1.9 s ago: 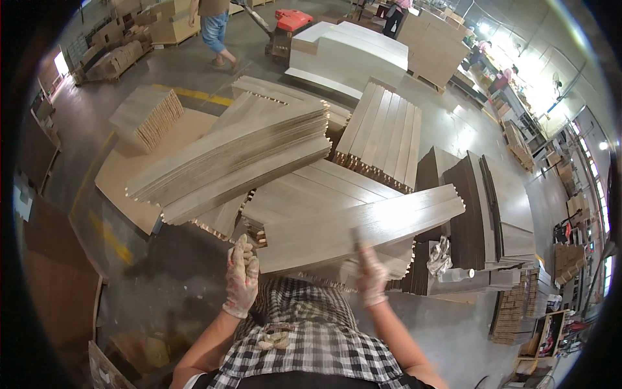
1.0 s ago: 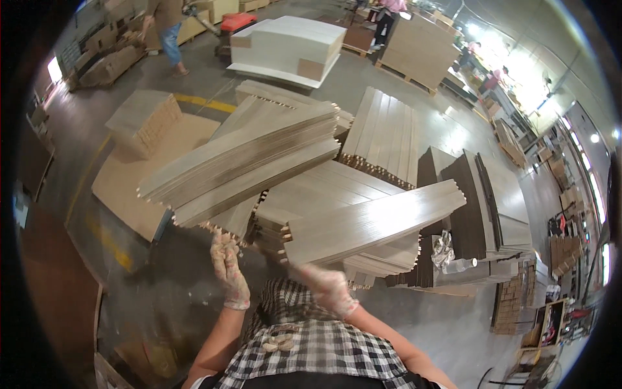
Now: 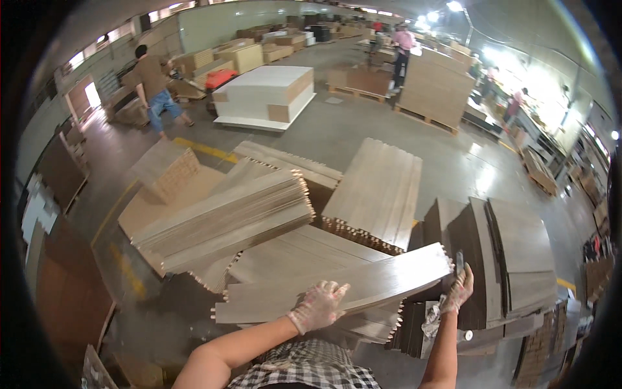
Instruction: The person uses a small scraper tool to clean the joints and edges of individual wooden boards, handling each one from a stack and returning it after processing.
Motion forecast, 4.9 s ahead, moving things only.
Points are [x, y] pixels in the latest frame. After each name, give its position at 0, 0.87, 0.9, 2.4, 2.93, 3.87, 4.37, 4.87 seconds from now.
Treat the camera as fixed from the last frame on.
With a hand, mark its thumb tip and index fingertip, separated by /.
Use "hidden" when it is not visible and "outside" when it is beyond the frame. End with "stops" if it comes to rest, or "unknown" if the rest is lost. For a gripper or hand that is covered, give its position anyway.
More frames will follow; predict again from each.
small metal scraper: [460, 264] [418, 353] [418, 357] hidden [458, 248] [420, 273] [346, 298] [282, 315]
bunch of long grey wooden boards: [238, 236] [234, 244] [236, 242] [342, 292] [348, 296] [348, 294] [346, 295] [337, 295]
left hand: [338, 311]/[343, 284] [232, 252]/[233, 238] [233, 251]/[233, 237] [228, 295]/[223, 281] [226, 328]/[218, 296] [228, 329]/[225, 301] [233, 330]/[228, 300] [241, 331]/[232, 303]
right hand: [465, 270]/[467, 264] [423, 363]/[424, 357] [422, 367]/[423, 361] [442, 232]/[443, 235] [461, 255]/[462, 254] [427, 285]/[426, 272] [359, 314]/[359, 297] [311, 317]/[310, 309]

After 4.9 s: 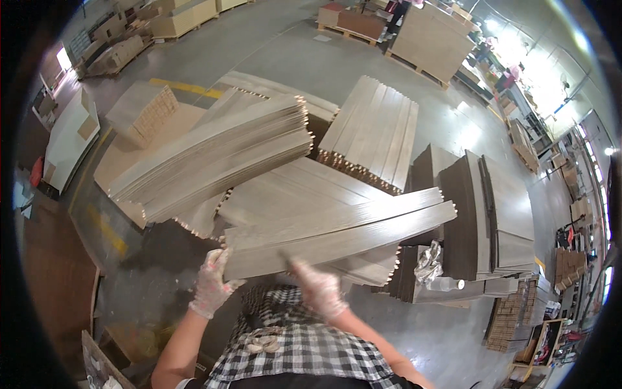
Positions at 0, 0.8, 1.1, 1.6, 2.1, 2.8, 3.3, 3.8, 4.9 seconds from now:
small metal scraper: [286, 258] [263, 259] [261, 258] [243, 259] [265, 250] [449, 208] [462, 198] [467, 192] [442, 209]
bunch of long grey wooden boards: [342, 233] [341, 234] [341, 234] [341, 234] [341, 234] [356, 230] [364, 224] [364, 228] [358, 230]
left hand: [243, 282]/[231, 249] [243, 281]/[213, 241] [230, 277]/[213, 244] [228, 263]/[227, 258] [226, 263]/[223, 258] [322, 263]/[319, 232] [312, 264]/[314, 230] [308, 251]/[329, 231] [310, 264]/[331, 243]
right hand: [319, 259]/[315, 250] [273, 281]/[264, 261] [268, 286]/[265, 261] [263, 281]/[252, 256] [283, 277]/[273, 256] [445, 224]/[448, 212] [462, 209]/[463, 207] [468, 198]/[461, 198] [442, 225]/[443, 216]

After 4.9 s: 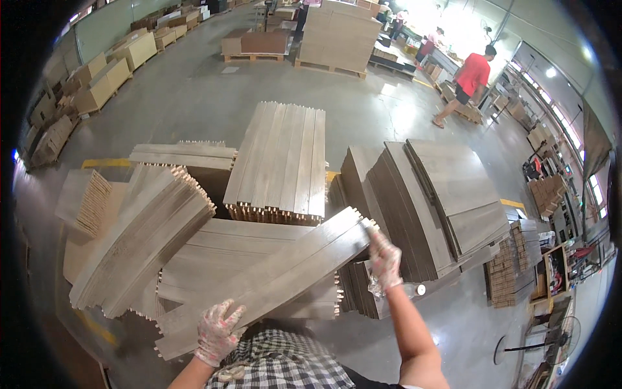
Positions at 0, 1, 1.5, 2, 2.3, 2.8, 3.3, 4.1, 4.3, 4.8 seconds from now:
small metal scraper: [365, 227] [273, 291] [200, 333] [186, 341] [168, 360] [284, 274] [387, 209] [348, 290] [354, 322] [333, 329]
bunch of long grey wooden boards: [280, 279] [262, 289] stops
left hand: [234, 332]/[243, 309] [211, 347]/[188, 319] [185, 355]/[157, 329] [159, 354]/[146, 337] [143, 350]/[133, 336] [173, 348]/[164, 335] [268, 314]/[256, 285] [148, 279]/[139, 262] [150, 273]/[142, 257] [152, 261]/[152, 254]
right hand: [371, 244]/[369, 234] [295, 313]/[279, 294] [227, 350]/[209, 340] [206, 357]/[185, 342] [188, 366]/[175, 353] [303, 299]/[296, 284] [388, 217]/[388, 206] [351, 302]/[353, 291] [357, 336]/[363, 323] [339, 341]/[339, 333]

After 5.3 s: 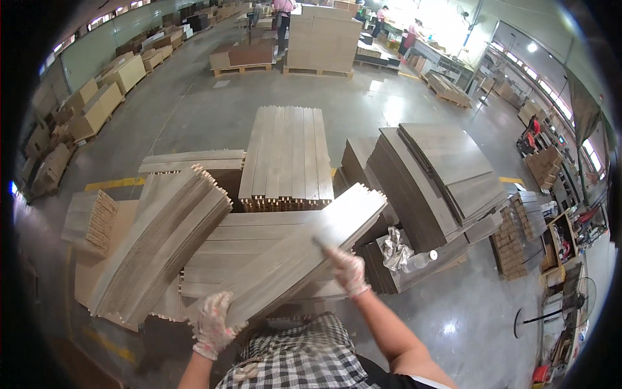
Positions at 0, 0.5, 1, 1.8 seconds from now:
small metal scraper: [320, 244] [346, 227] [265, 291] [246, 303]
bunch of long grey wooden boards: [296, 261] [295, 263] [281, 271] [281, 271]
left hand: [246, 322]/[228, 296] [250, 325]/[234, 297] [190, 333]/[177, 320] [189, 329]/[179, 315]
right hand: [330, 267]/[322, 239] [350, 244]/[347, 232] [283, 311]/[263, 293] [266, 317]/[254, 304]

